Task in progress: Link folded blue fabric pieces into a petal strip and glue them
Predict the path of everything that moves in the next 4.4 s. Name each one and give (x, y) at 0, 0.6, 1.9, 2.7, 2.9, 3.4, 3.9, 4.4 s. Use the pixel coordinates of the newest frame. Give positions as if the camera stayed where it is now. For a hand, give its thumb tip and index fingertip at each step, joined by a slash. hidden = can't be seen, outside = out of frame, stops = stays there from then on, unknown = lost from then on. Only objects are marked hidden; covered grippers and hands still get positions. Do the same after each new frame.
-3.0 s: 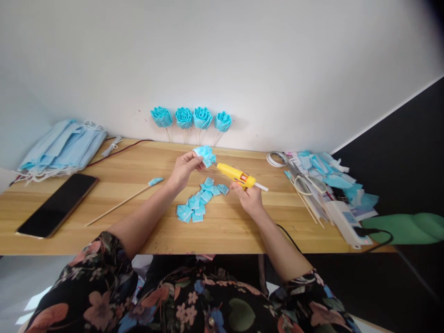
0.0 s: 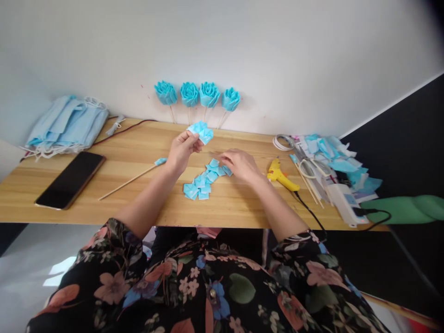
blue fabric petal strip: (202, 132) (198, 130) (207, 138) (211, 140) (212, 140) (212, 140) (215, 142) (218, 145)
left hand: (201, 131)/(195, 142) (196, 130)/(192, 140) (208, 140)/(204, 147) (213, 140)/(208, 149) (213, 141)/(209, 149) (215, 143)/(210, 148) (217, 149)/(210, 146) (220, 154)/(214, 150)
right hand: (223, 159)/(218, 159) (207, 179)/(196, 181) (229, 152)/(223, 148) (227, 154)/(218, 151) (227, 154)/(218, 151) (226, 154)/(215, 151) (226, 150)/(229, 136) (220, 155)/(225, 137)

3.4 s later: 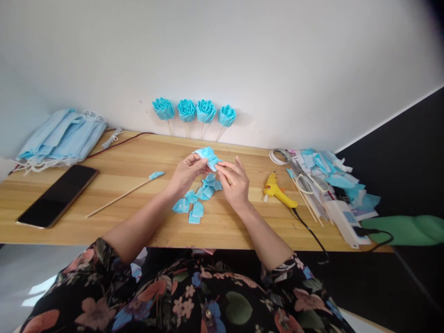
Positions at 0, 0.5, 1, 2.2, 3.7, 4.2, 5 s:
blue fabric petal strip: (207, 156) (210, 158) (214, 160) (213, 163) (210, 163) (213, 165) (214, 164)
left hand: (210, 160)/(205, 164) (212, 165)/(205, 162) (215, 171)/(209, 166) (212, 169)/(208, 161) (212, 169)/(209, 162) stops
right hand: (221, 170)/(211, 167) (221, 166)/(224, 151) (215, 170)/(221, 152) (219, 169)/(217, 154) (222, 165)/(218, 156) (217, 170)/(213, 163) (217, 169)/(216, 172)

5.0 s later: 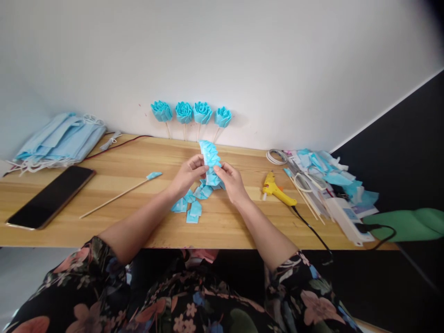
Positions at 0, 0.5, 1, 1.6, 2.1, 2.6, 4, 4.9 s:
blue fabric petal strip: (212, 162) (213, 166) (211, 164) (212, 170) (215, 174) (214, 177) (213, 182) (214, 185)
left hand: (212, 167)/(210, 163) (210, 162)/(207, 170) (208, 159)/(204, 167) (211, 162)/(206, 168) (213, 166)/(207, 174) (213, 166)/(207, 171) (209, 164)/(206, 170) (215, 169)/(208, 174)
right hand: (214, 166)/(213, 170) (223, 161)/(218, 172) (210, 163)/(217, 168) (214, 165)/(220, 175) (214, 166)/(216, 171) (220, 162)/(223, 173) (222, 159)/(214, 166) (217, 162)/(215, 157)

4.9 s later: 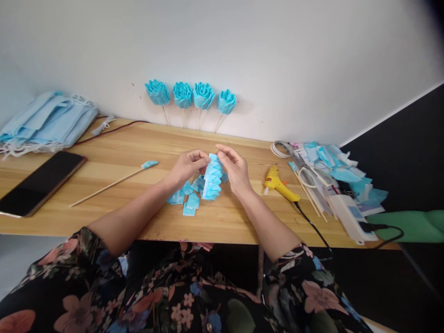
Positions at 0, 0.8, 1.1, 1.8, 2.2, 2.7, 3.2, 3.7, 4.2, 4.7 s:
blue fabric petal strip: (213, 177) (212, 176) (212, 171) (212, 170) (213, 165) (216, 167) (212, 159) stops
left hand: (214, 159)/(207, 164) (213, 158)/(206, 164) (208, 152)/(204, 158) (209, 154)/(205, 159) (208, 148)/(203, 160) (214, 161)/(207, 164) (208, 150)/(203, 158) (216, 159)/(206, 164) (209, 150)/(203, 160) (214, 158)/(206, 161)
right hand: (218, 152)/(215, 147) (223, 149)/(220, 141) (227, 146)/(219, 148) (220, 151)/(220, 166) (214, 154)/(220, 166) (213, 156)/(218, 165) (213, 154)/(220, 166) (213, 155)/(221, 166) (223, 148)/(221, 163) (218, 152)/(225, 167)

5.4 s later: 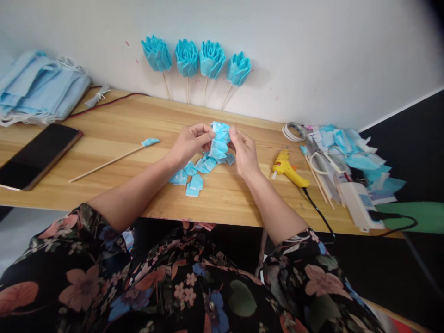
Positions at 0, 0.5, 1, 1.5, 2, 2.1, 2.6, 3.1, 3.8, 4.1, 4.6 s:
blue fabric petal strip: (220, 140) (223, 143) (219, 138) (220, 138) (219, 131) (219, 130) (214, 124) (212, 126) (218, 133) (213, 129) (218, 139)
left hand: (221, 134)/(213, 138) (219, 128)/(214, 143) (220, 133)/(209, 140) (220, 137)/(212, 140) (215, 122)/(209, 134) (217, 126)/(211, 133) (216, 131)/(209, 125) (207, 117)/(203, 126) (212, 117)/(211, 132) (211, 117)/(212, 129) (218, 124)/(219, 134)
right hand: (232, 125)/(227, 143) (227, 127)/(232, 146) (223, 131)/(223, 144) (221, 133)/(221, 144) (220, 133)/(223, 145) (220, 132)/(224, 144) (228, 126)/(219, 142) (212, 140)/(218, 150) (223, 131)/(223, 140) (219, 136)/(220, 147) (227, 130)/(225, 133)

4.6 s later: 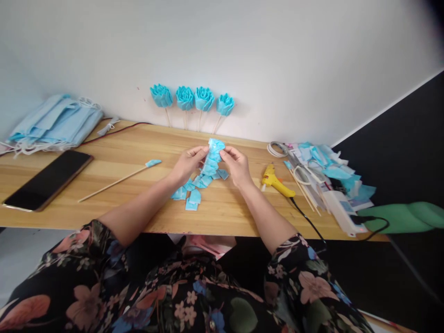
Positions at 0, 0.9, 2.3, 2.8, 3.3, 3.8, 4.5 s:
blue fabric petal strip: (212, 158) (208, 151) (207, 150) (211, 150) (211, 155) (211, 158) (210, 166)
left hand: (211, 147)/(213, 154) (205, 143)/(203, 149) (203, 143)/(203, 148) (209, 147)/(209, 151) (215, 155)/(208, 157) (210, 146)/(209, 155) (213, 153)/(208, 156)
right hand: (219, 151)/(218, 153) (220, 150)/(219, 144) (229, 156)/(230, 143) (217, 152)/(216, 156) (219, 149)/(219, 161) stops

